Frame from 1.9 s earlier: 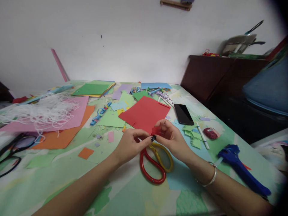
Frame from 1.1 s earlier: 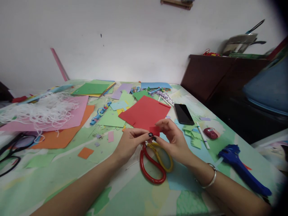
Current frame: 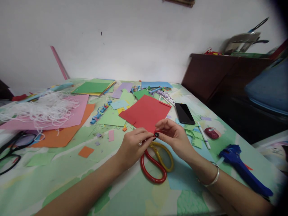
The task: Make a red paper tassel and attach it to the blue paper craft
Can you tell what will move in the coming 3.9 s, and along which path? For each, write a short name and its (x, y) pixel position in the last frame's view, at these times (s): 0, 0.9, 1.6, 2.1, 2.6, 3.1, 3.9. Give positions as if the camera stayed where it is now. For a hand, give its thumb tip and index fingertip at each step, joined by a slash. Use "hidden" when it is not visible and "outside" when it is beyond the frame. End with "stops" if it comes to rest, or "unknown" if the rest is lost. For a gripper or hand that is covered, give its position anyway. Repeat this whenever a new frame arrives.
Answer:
small red paper tassel with white string: (154, 133) (156, 137) (153, 134) (153, 136) (154, 134) (154, 134) (149, 141)
left hand: (153, 137)/(155, 138) (150, 143)/(158, 140) (152, 138)/(154, 137) (151, 136)/(154, 137) (149, 137)/(156, 137) (148, 137)/(154, 134) (150, 146)/(150, 145)
right hand: (156, 133)/(158, 128) (157, 139)/(155, 131) (154, 136)/(156, 127) (155, 138)/(154, 127) (155, 138)/(155, 133) (156, 134)/(156, 133) (156, 141)/(151, 148)

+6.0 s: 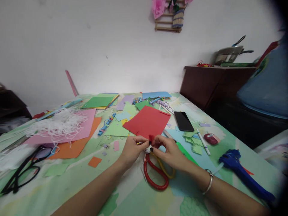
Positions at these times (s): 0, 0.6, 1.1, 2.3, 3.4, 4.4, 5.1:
small red paper tassel with white string: (151, 139) (153, 141) (154, 142) (152, 141) (148, 146) (137, 167) (136, 168)
left hand: (151, 143)/(153, 145) (150, 144)/(154, 148) (149, 145)/(154, 148) (149, 145)/(151, 147) (148, 151)/(151, 152) (138, 176)/(140, 172) (137, 177)/(139, 173)
right hand: (153, 148)/(153, 148) (153, 148)/(154, 150) (155, 150)/(155, 151) (153, 145)/(155, 151) (146, 148)/(148, 148) unknown

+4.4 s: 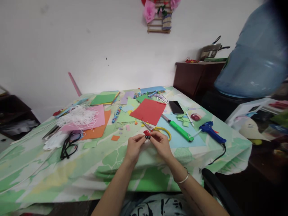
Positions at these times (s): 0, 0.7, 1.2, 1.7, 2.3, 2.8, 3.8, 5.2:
blue hot glue gun: (211, 131) (211, 131) (211, 131) (211, 131) (211, 131) (211, 131) (211, 131) (223, 129)

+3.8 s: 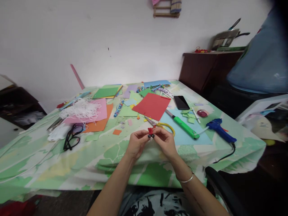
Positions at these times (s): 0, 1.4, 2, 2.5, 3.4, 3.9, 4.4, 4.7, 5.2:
blue hot glue gun: (219, 129) (234, 127) (182, 148) (175, 150) (175, 151) stops
right hand: (153, 135)/(153, 135) (230, 126)/(233, 128) (175, 154)/(171, 157) (169, 157)/(171, 161) (169, 159)/(172, 165) (170, 160)/(173, 166) (169, 159)/(171, 163) (170, 159)/(174, 166) (170, 159)/(173, 166)

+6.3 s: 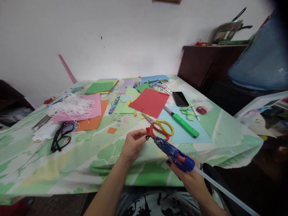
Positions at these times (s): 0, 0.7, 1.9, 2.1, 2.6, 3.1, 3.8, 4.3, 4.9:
small red paper tassel with white string: (149, 131) (149, 131) (149, 131) (149, 131) (147, 130) (146, 131) (146, 132) (146, 133) (151, 137)
blue hot glue gun: (174, 154) (176, 153) (175, 153) (176, 153) (191, 151) (223, 138) (238, 139) (231, 137) (225, 133)
left hand: (149, 136)/(147, 133) (149, 136)/(147, 133) (150, 136)/(147, 134) (149, 136)/(147, 133) (149, 136)/(146, 135) (149, 136)/(144, 135) (150, 137)/(143, 138) (151, 138)/(143, 138) (154, 139)/(148, 139)
right hand: (169, 161)/(173, 168) (171, 161)/(174, 168) (172, 161)/(175, 169) (171, 161)/(174, 167) (180, 156)/(184, 162) (211, 141)/(216, 144) (227, 142)/(233, 146) (224, 141)/(231, 143) (224, 138)/(228, 132)

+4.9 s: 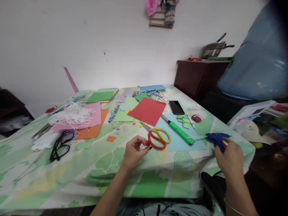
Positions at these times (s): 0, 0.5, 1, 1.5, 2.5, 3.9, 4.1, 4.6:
small red paper tassel with white string: (148, 145) (154, 149) (156, 147) (156, 147) (154, 144) (149, 136) (149, 134) (148, 138)
left hand: (151, 147)/(145, 146) (154, 149)/(150, 149) (155, 149)/(153, 146) (155, 148)/(156, 148) (153, 146)/(154, 146) (141, 135)/(142, 136) (134, 126)/(134, 129) (121, 114)/(120, 116)
right hand: (218, 145)/(222, 139) (153, 151)/(154, 140) (157, 147)/(156, 146) (157, 147)/(158, 147) (155, 145)/(156, 144) (150, 141)/(151, 139) (150, 138)/(150, 135) (148, 141)/(149, 139)

